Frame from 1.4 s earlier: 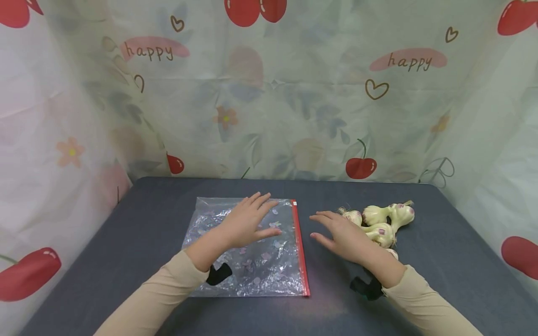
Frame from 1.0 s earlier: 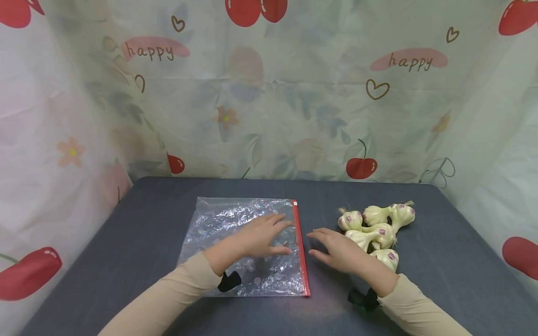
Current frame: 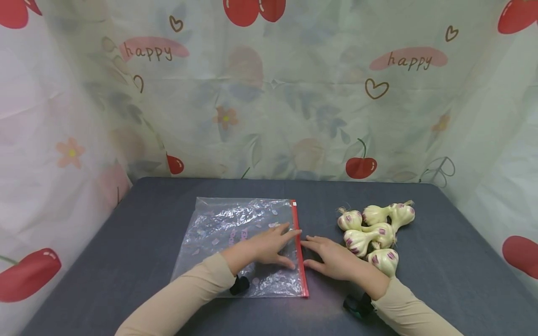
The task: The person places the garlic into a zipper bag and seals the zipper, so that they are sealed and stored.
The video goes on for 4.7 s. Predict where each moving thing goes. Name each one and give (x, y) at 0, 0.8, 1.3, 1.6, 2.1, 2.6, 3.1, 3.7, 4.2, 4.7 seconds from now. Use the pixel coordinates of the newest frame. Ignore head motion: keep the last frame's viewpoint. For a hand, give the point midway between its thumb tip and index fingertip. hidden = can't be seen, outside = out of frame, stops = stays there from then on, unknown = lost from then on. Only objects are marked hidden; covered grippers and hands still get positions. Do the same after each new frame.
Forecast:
clear plastic bag with red zipper: (242, 247) (242, 246) (245, 244) (248, 238) (248, 234) stops
left hand: (298, 245) (294, 247) (291, 241) (286, 235) (280, 227) (277, 224) stops
right hand: (301, 249) (294, 253) (295, 252) (296, 251) (297, 252) (298, 250) (299, 247) (319, 232) (341, 229) (347, 236)

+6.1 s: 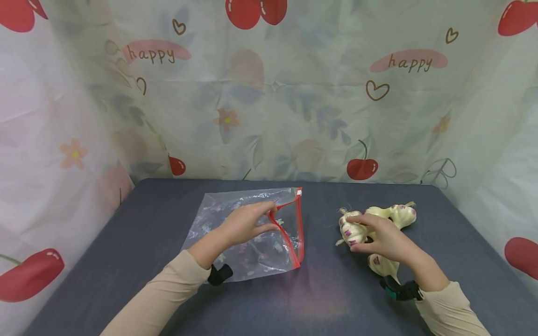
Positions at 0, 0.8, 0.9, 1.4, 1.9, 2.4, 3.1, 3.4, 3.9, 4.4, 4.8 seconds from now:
white garlic bulb with purple marks: (355, 232) (347, 222) (345, 221) (337, 218) (325, 216) (314, 217) (297, 217) (294, 219) (270, 239) stops
left hand: (276, 223) (276, 220) (276, 219) (276, 218) (276, 216) (276, 215) (278, 214) (279, 214) (279, 211) (276, 210) (274, 209)
right hand: (345, 232) (339, 222) (339, 221) (332, 218) (320, 216) (309, 216) (292, 216) (288, 216) (279, 216) (295, 217) (316, 211)

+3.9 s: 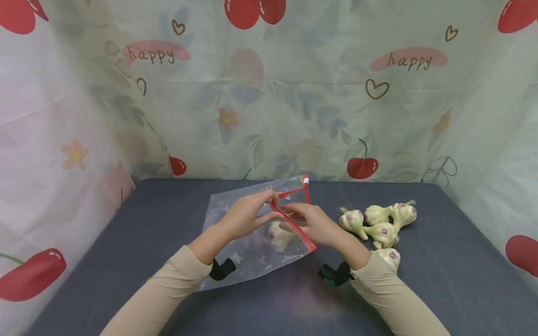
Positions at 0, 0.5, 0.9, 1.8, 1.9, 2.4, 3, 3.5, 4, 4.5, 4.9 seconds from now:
white garlic bulb with purple marks: (387, 259) (387, 259) (387, 259) (387, 259) (387, 259) (387, 259) (384, 262) (382, 261) (380, 255) (374, 247) (366, 237)
right hand: (280, 215) (295, 216) (316, 210) (354, 218) (359, 223) (374, 239) (375, 248) (373, 249) (370, 245) (365, 237) (359, 229)

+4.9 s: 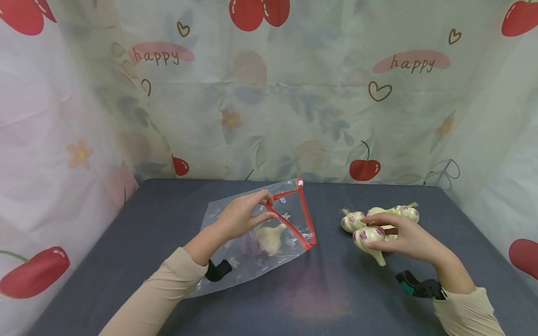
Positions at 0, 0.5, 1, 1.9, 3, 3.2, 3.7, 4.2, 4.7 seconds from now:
white garlic bulb with purple marks: (269, 240) (269, 240) (269, 240) (269, 240) (272, 238) (269, 237) (249, 245) (246, 243) (242, 245)
white garlic bulb with purple marks: (369, 238) (361, 226) (351, 219) (326, 214) (301, 216) (299, 217) (275, 238) (269, 238) (265, 239)
left hand: (274, 211) (274, 211) (274, 210) (275, 210) (277, 206) (277, 205) (276, 201) (275, 199) (271, 200)
right hand: (361, 230) (354, 221) (347, 215) (325, 210) (300, 213) (298, 214) (294, 216) (308, 212) (336, 209)

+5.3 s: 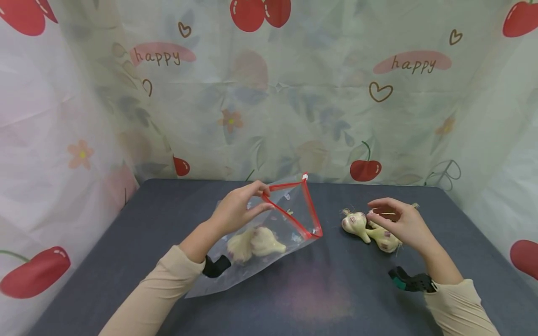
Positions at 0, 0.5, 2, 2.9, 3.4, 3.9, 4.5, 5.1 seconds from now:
white garlic bulb with purple marks: (387, 240) (387, 240) (387, 238) (389, 234) (385, 225) (381, 220) (367, 215) (349, 210)
right hand: (364, 210) (379, 218) (379, 230) (384, 226) (382, 219) (376, 215) (365, 210) (349, 206)

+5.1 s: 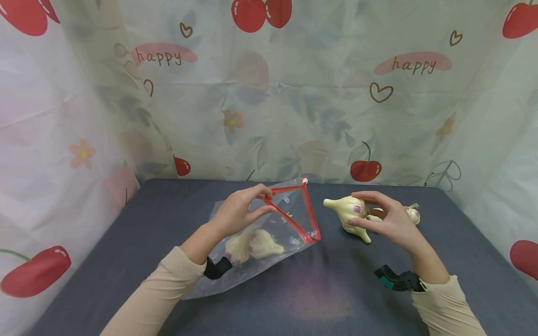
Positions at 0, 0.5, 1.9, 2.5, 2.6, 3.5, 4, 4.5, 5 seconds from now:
clear plastic bag with red zipper: (255, 237) (258, 236) (265, 225) (264, 226) (264, 226) (259, 228) stops
white garlic bulb with purple marks: (239, 248) (241, 247) (243, 241) (235, 241) (233, 241) (223, 245) stops
white garlic bulb with purple marks: (262, 245) (265, 242) (265, 237) (256, 240) (254, 241) (244, 249) stops
white garlic bulb with purple marks: (350, 210) (341, 209) (312, 202) (302, 205) (301, 205) (265, 231) stops
left hand: (273, 205) (273, 202) (274, 192) (275, 191) (275, 190) (269, 189) (268, 191) stops
right hand: (350, 206) (341, 205) (312, 201) (302, 203) (301, 203) (325, 203) (340, 205) (350, 207) (353, 208)

